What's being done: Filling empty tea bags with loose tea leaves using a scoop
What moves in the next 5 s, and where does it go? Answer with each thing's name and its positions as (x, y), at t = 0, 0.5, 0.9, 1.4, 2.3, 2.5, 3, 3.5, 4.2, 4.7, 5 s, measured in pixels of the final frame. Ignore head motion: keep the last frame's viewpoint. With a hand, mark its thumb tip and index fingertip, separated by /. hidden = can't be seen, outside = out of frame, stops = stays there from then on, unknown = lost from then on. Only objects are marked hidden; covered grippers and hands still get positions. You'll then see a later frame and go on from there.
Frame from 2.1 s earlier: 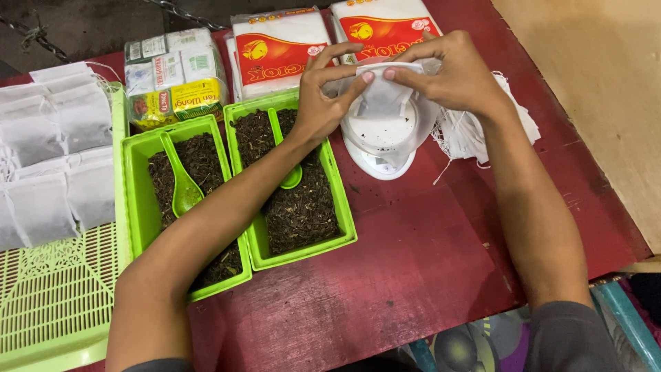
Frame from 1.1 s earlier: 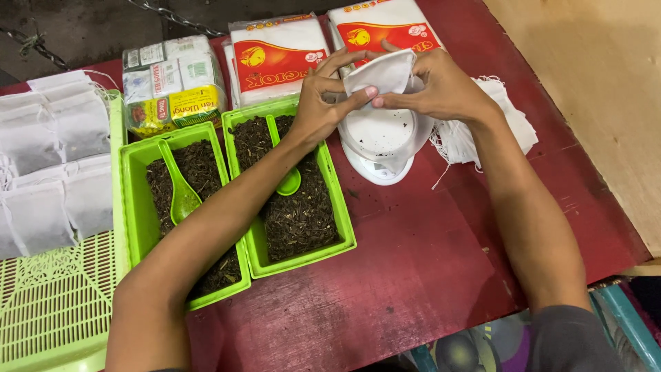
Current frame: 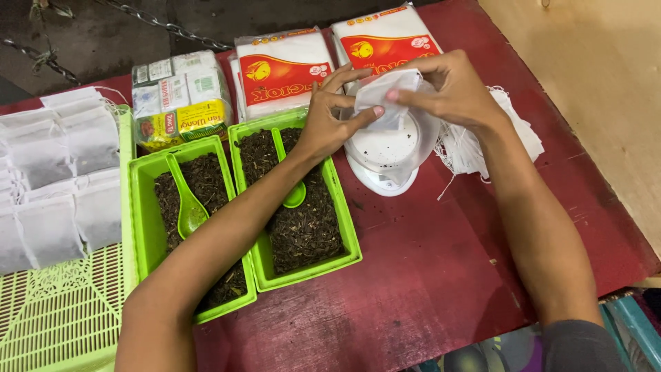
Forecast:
left hand: (382, 113)/(377, 107) (386, 117)/(382, 110) (383, 112)/(378, 119) (376, 103)/(367, 116) (385, 117)/(367, 127) (384, 116)/(365, 127) (377, 109)/(372, 112) (375, 108)/(356, 123) (379, 105)/(368, 104) (381, 99)/(377, 95) (381, 100)/(380, 89)
right hand: (386, 101)/(382, 86) (373, 96)/(370, 78) (378, 91)/(376, 69) (380, 118)/(408, 120) (389, 101)/(392, 104) (390, 85)/(395, 96) (384, 111)/(384, 108) (382, 98)/(379, 94) (385, 95)/(395, 106) (384, 98)/(392, 101) (385, 94)/(390, 100)

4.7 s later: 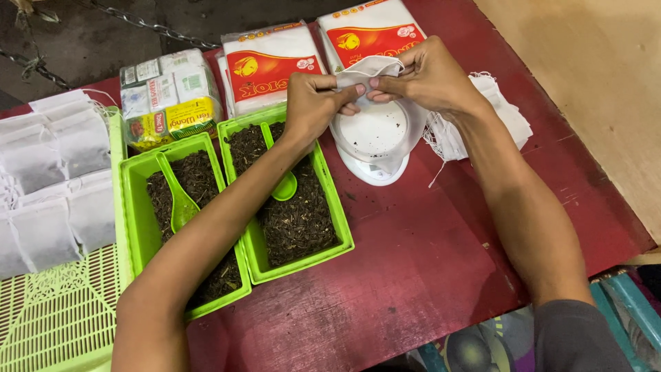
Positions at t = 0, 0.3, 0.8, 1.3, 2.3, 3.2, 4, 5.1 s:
white tea bag: (368, 79) (366, 80) (365, 72) (368, 72) (378, 94) stops
left hand: (366, 88)/(362, 84) (366, 89)/(364, 78) (359, 72)/(364, 78) (355, 73)/(360, 67) (369, 100)/(358, 107) (367, 100)/(360, 98) (366, 97)/(362, 94) (358, 85)/(358, 79)
right hand: (368, 87)/(377, 89) (369, 83)/(374, 88) (367, 59)/(370, 82) (374, 49)/(376, 78) (384, 88)/(416, 95) (394, 93)/(394, 79) (397, 99)/(396, 77) (399, 88)/(400, 75)

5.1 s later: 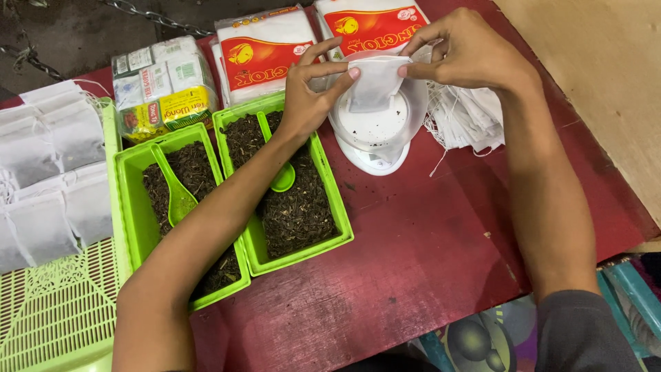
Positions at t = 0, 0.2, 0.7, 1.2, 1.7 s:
left hand: (357, 72)/(357, 65) (359, 75)/(358, 67) (372, 97)/(362, 92) (373, 102)/(363, 94) (373, 102)/(361, 97)
right hand: (400, 74)/(401, 61) (380, 85)/(384, 75) (380, 107)/(373, 75) (375, 107)/(375, 100) (372, 100)/(374, 92)

